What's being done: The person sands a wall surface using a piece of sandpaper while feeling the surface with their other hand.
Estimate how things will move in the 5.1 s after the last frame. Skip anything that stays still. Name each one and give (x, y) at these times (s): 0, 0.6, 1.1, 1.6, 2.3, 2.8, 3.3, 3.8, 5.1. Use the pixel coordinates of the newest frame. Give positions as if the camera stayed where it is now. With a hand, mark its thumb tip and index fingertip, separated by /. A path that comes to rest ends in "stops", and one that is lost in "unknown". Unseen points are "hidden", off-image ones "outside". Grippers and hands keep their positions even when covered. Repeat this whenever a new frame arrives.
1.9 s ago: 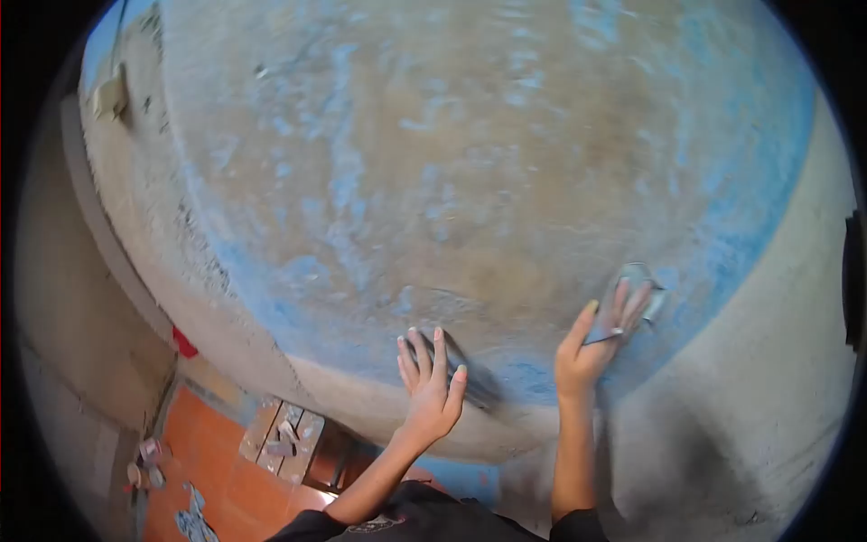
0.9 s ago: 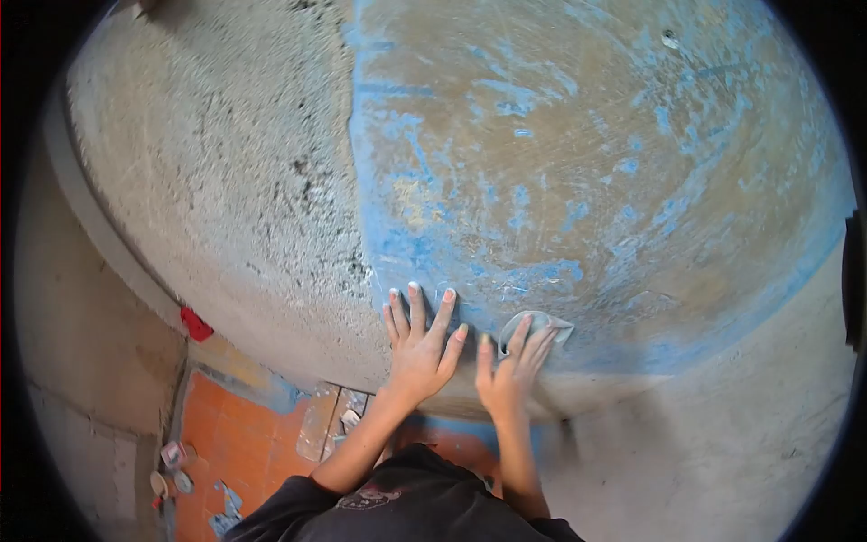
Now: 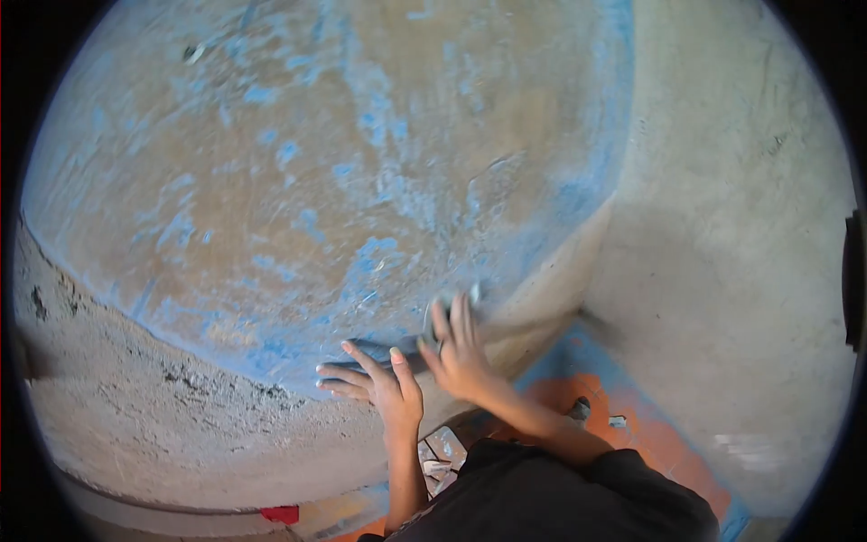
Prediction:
folded pale blue sandpaper: (451, 312) (508, 245) (594, 155) (606, 122) (590, 107) (557, 107) (456, 193) (514, 202) (604, 131)
left hand: (395, 356)/(341, 344) (434, 319)/(370, 320) (551, 224)/(495, 223) (555, 166)/(507, 164) (528, 201)/(489, 190) (450, 261)/(379, 265) (403, 335)/(355, 327) (402, 345)/(352, 334) (511, 247)/(450, 253)
right hand: (424, 346)/(438, 301) (483, 277)/(498, 231) (576, 178)/(585, 143) (589, 149)/(593, 111) (571, 142)/(574, 99) (523, 149)/(536, 98) (416, 247)/(428, 186) (480, 245)/(499, 202) (578, 155)/(587, 119)

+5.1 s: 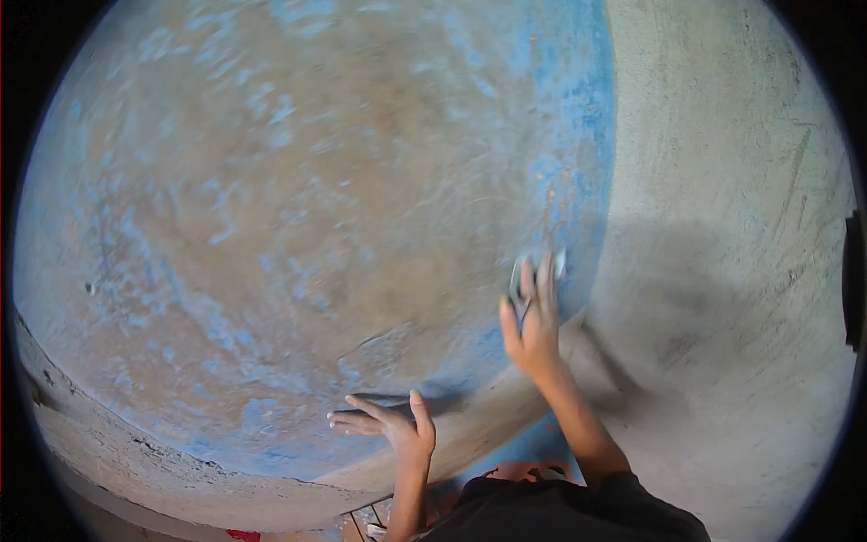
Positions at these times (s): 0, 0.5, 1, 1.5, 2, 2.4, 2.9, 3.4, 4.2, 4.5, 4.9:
folded pale blue sandpaper: (538, 276) (559, 269) (549, 268) (533, 250) (440, 293) (316, 394) (266, 392) (323, 415) (347, 424) (342, 423) (351, 433)
left hand: (413, 393)/(343, 398) (512, 344)/(459, 336) (504, 353)/(467, 339) (458, 372)/(422, 358) (351, 427)/(317, 409) (286, 465)/(256, 447) (295, 473)/(269, 453) (308, 475)/(275, 454) (331, 473)/(285, 455) (330, 473)/(284, 455) unknown
right hand: (496, 308)/(516, 261) (536, 299)/(545, 255) (525, 302)/(532, 255) (499, 295)/(510, 242) (409, 341)/(404, 296) (340, 423)/(290, 404) (283, 417)/(241, 386) (338, 436)/(294, 410) (352, 449)/(323, 421) (344, 446)/(319, 422) (349, 450)/(330, 429)

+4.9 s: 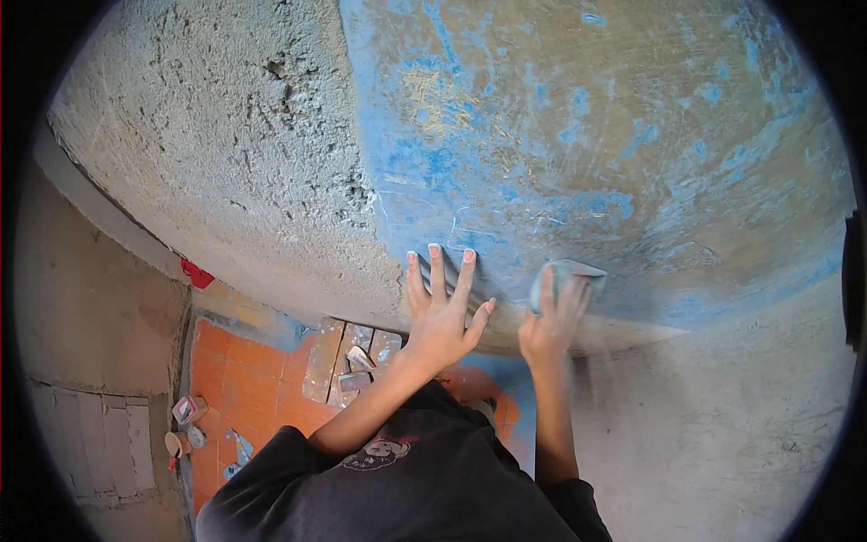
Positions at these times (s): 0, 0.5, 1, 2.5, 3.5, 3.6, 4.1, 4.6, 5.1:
folded pale blue sandpaper: (566, 287) (630, 288) (638, 279) (771, 288) (709, 290) (749, 279) (706, 222) (551, 271) (640, 287)
right hand: (534, 298)/(550, 266) (601, 280)/(636, 262) (597, 288)/(625, 258) (751, 290)/(774, 271) (680, 303)/(708, 270) (713, 285)/(744, 259) (639, 235)/(678, 190) (511, 289)/(531, 249) (579, 278)/(618, 256)

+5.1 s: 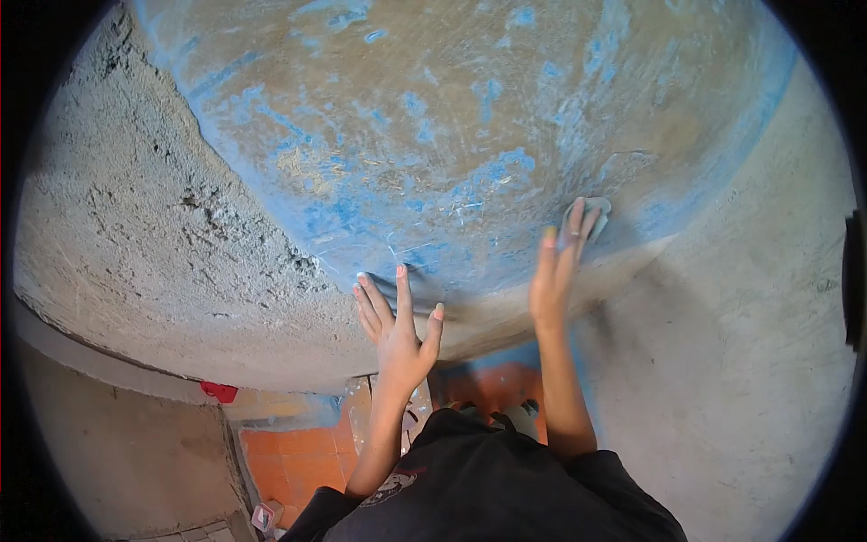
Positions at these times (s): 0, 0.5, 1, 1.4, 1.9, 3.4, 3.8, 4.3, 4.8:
folded pale blue sandpaper: (587, 221) (545, 231) (505, 251) (580, 241) (573, 249) (714, 176) (751, 117) (706, 58) hidden
right hand: (525, 242)/(552, 204) (500, 258)/(521, 213) (475, 292)/(478, 246) (549, 256)/(572, 225) (537, 262)/(567, 235) (698, 187)/(710, 160) (725, 132)/(748, 103) (689, 97)/(699, 43) unknown

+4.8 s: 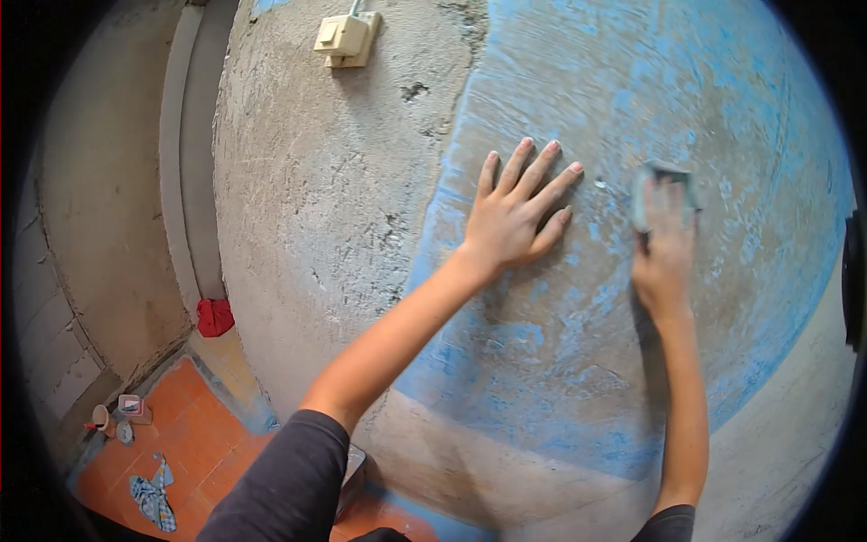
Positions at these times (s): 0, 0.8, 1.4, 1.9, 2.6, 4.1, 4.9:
folded pale blue sandpaper: (664, 198) (630, 189) (598, 214) (592, 221) (599, 211) (597, 219) (591, 220)
left hand: (564, 212)/(576, 169) (548, 204)/(554, 158) stops
right hand: (634, 238)/(638, 185) (600, 227)/(608, 171) (577, 253)/(579, 198) (567, 257)/(574, 202) (565, 246)/(591, 187) (575, 253)/(594, 189) (571, 257)/(580, 197)

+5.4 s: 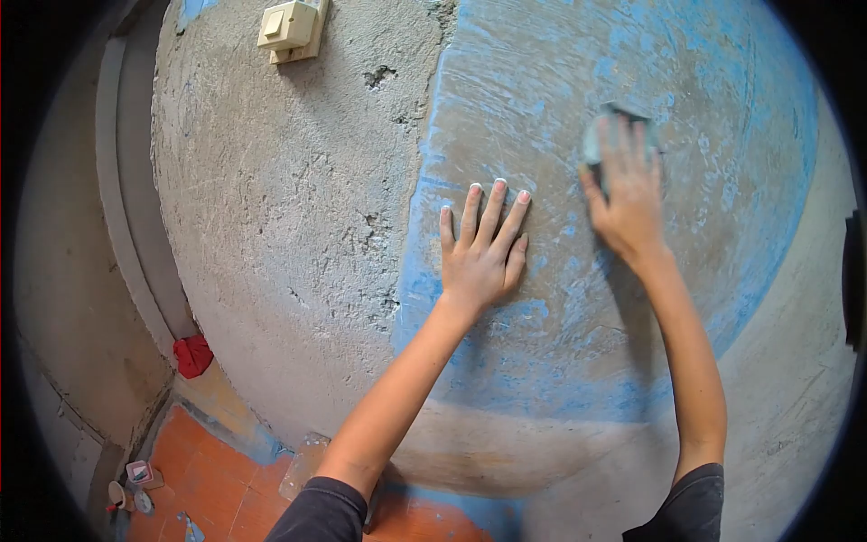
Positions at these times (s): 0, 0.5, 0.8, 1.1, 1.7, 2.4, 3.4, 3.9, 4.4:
folded pale blue sandpaper: (620, 141) (551, 164) (561, 120) (486, 135) (483, 120) (562, 225) (616, 338) (688, 352) (675, 378)
left hand: (519, 237)/(520, 196) (506, 259)/(499, 218) (498, 272)/(489, 233) (498, 276)/(486, 244) (496, 276)/(488, 241) (496, 275)/(488, 235) (506, 276)/(492, 236) (615, 359)/(592, 327) (627, 387)/(620, 358)
right hand: (589, 179)/(592, 126) (541, 207)/(529, 158) (530, 165)/(524, 120) (472, 178)/(454, 134) (472, 167)/(447, 125) (549, 265)/(535, 221) (596, 357)/(617, 322) (666, 359)/(686, 340) (658, 381)/(676, 363)

